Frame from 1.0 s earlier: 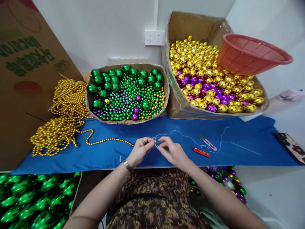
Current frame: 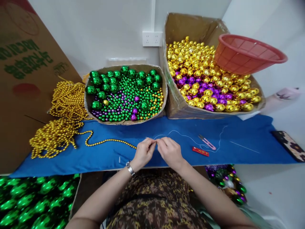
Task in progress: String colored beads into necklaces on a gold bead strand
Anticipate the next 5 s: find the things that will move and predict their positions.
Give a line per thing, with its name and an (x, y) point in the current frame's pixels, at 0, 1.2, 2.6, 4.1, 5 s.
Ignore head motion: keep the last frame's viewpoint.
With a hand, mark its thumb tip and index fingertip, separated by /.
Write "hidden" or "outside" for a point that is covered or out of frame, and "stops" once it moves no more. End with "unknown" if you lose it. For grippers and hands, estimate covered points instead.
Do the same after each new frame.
long gold bead strand: (98, 143) (95, 144) (88, 153) (76, 141) (80, 141)
short gold bead strand with white thread: hidden (156, 144) (150, 156) (191, 126) (208, 125)
pink thread snips: (207, 142) (207, 142) (207, 142) (207, 142) (165, 138)
left hand: (156, 143)/(158, 145) (136, 150)/(138, 148) (116, 157)/(118, 156) (106, 138)/(104, 140) (112, 133)/(110, 137)
right hand: (159, 142)/(156, 142) (175, 141)/(175, 141) (177, 152)/(178, 154) (208, 126)/(205, 124) (163, 139)/(162, 133)

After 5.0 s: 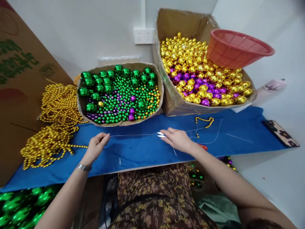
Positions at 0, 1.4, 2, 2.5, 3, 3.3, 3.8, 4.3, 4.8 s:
long gold bead strand: (76, 146) (127, 140) stops
short gold bead strand with white thread: (205, 120) (220, 119) (224, 122) (233, 122) (234, 118) (219, 116) (211, 116) stops
pink thread snips: (164, 135) (267, 175) (237, 178) (234, 167) (216, 142) (221, 144) stops
long beading needle: (239, 138) (239, 138) (239, 138) (239, 138) (239, 138) (227, 133) (206, 134) (192, 143) (192, 143)
left hand: (110, 135)/(108, 140) (237, 161)/(234, 164) (232, 165)/(229, 168) (234, 156)/(231, 159) (190, 92)/(184, 95) (189, 120)/(185, 121) (191, 133)/(188, 135) (193, 135)/(190, 137) (193, 136)/(190, 137)
right hand: (163, 137)/(161, 131) (259, 174)/(253, 172) (246, 180)/(238, 173) (241, 168)/(235, 162) (221, 141)/(219, 137) (243, 137)/(238, 135) (222, 140)/(216, 137) (207, 148)/(201, 146) (205, 147)/(200, 147)

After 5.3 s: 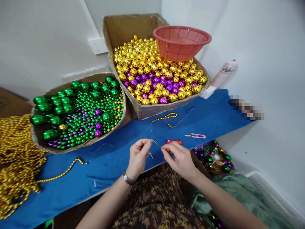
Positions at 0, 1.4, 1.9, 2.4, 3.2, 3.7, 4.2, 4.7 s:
short gold bead strand with white thread: (166, 117) (167, 114) (168, 116) (168, 118) (167, 114) (160, 118) (175, 116) (182, 116)
long beading needle: (159, 145) (151, 144) (149, 144) (148, 143) (153, 139) (137, 135) (194, 48) outside
left hand: (151, 142)/(152, 142) (141, 133)/(139, 135) unknown
right hand: (164, 149)/(162, 150) (203, 103)/(203, 102) (209, 97)/(213, 94) (203, 102)/(208, 98) (178, 123)/(175, 118) (139, 135)/(136, 135) (186, 48)/(181, 61) outside

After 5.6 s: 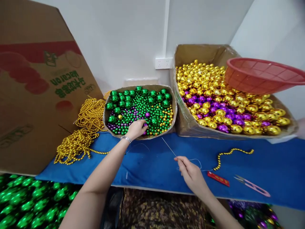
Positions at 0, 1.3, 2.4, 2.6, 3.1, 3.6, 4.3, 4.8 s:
long beading needle: (170, 148) (164, 150) (164, 145) (163, 146) (162, 147) (162, 145) (159, 146) (160, 148)
small green bead: hidden hidden (150, 131) (150, 134) (152, 134) (164, 147) (165, 153) (167, 154)
large gold bead: (120, 117) (120, 117) (120, 117) (120, 117) (120, 117) (120, 117) (141, 128) (148, 136)
left hand: (147, 125)/(146, 123) (147, 132)/(150, 131) (149, 130)/(150, 128) (150, 133)/(151, 130) (151, 134)/(149, 133) (148, 131)/(149, 128) (139, 124)/(142, 121) (148, 136)/(149, 130)
right hand: (179, 161)/(174, 160) (175, 162)/(171, 158) (174, 157)/(170, 154) (174, 157)/(169, 154) (174, 159)/(169, 155) (174, 158)/(169, 155) stops

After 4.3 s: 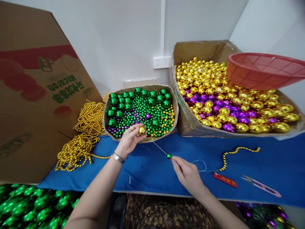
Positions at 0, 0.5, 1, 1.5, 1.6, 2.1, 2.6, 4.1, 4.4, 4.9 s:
long beading needle: (162, 149) (162, 151) (164, 155) (165, 148) (166, 147) (168, 147) (163, 149) (164, 154) (171, 149) (174, 143)
small green bead: (169, 156) (170, 157) (170, 160) (175, 158) (176, 158) (178, 158) (172, 159) (171, 160) hidden hidden
large gold bead: (142, 130) (150, 139) (157, 151) (169, 154) (170, 153) (171, 153) (164, 154) (164, 157) (177, 163) (179, 168)
small purple bead: hidden hidden hidden hidden hidden hidden hidden (159, 151) (174, 158) hidden
left hand: (140, 127)/(143, 124) (149, 139)/(151, 133) (158, 151)/(155, 139) (151, 136)/(152, 132) (148, 131)/(150, 130) (124, 120)/(126, 119) (127, 127)/(127, 126) (158, 148)/(157, 146) (164, 146)/(164, 147) (155, 128)/(163, 125)
right hand: (174, 162)/(169, 158) (176, 162)/(171, 159) (175, 164)/(170, 162) (179, 163)/(175, 162) (180, 163)/(177, 162) (182, 163)/(179, 161) (177, 163)/(174, 161) (176, 164)/(172, 160) (179, 159)/(176, 150) (180, 155)/(175, 153)

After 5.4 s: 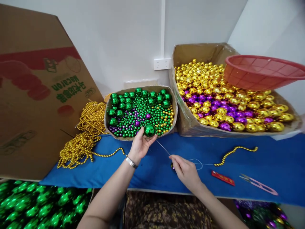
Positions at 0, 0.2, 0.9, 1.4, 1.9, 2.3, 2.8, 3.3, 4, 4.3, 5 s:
long beading needle: (163, 148) (163, 148) (167, 154) (164, 149) (164, 152) (165, 157) (166, 157) (168, 159) (169, 160) (169, 161) (166, 151)
large green bead: (150, 130) (150, 132) (159, 145) (147, 142) (146, 143) (153, 152) (155, 151) (158, 153) (160, 153) (161, 154) (170, 155)
left hand: (144, 126)/(148, 127) (144, 128)/(148, 128) (159, 147)/(156, 139) (150, 149)/(146, 134) (148, 151)/(146, 136) (157, 159)/(153, 143) (161, 159)/(154, 144) (163, 164)/(158, 145) (162, 163)/(160, 143) (163, 165)/(161, 144) (143, 132)/(143, 131)
right hand: (174, 160)/(168, 157) (174, 160)/(168, 158) (174, 161)/(169, 160) (179, 162)/(173, 157) (179, 162)/(175, 159) (175, 164)/(170, 163) (175, 166)/(169, 162) (176, 166)/(171, 164) (176, 167)/(171, 164) (176, 167)/(171, 166) (179, 164)/(175, 163)

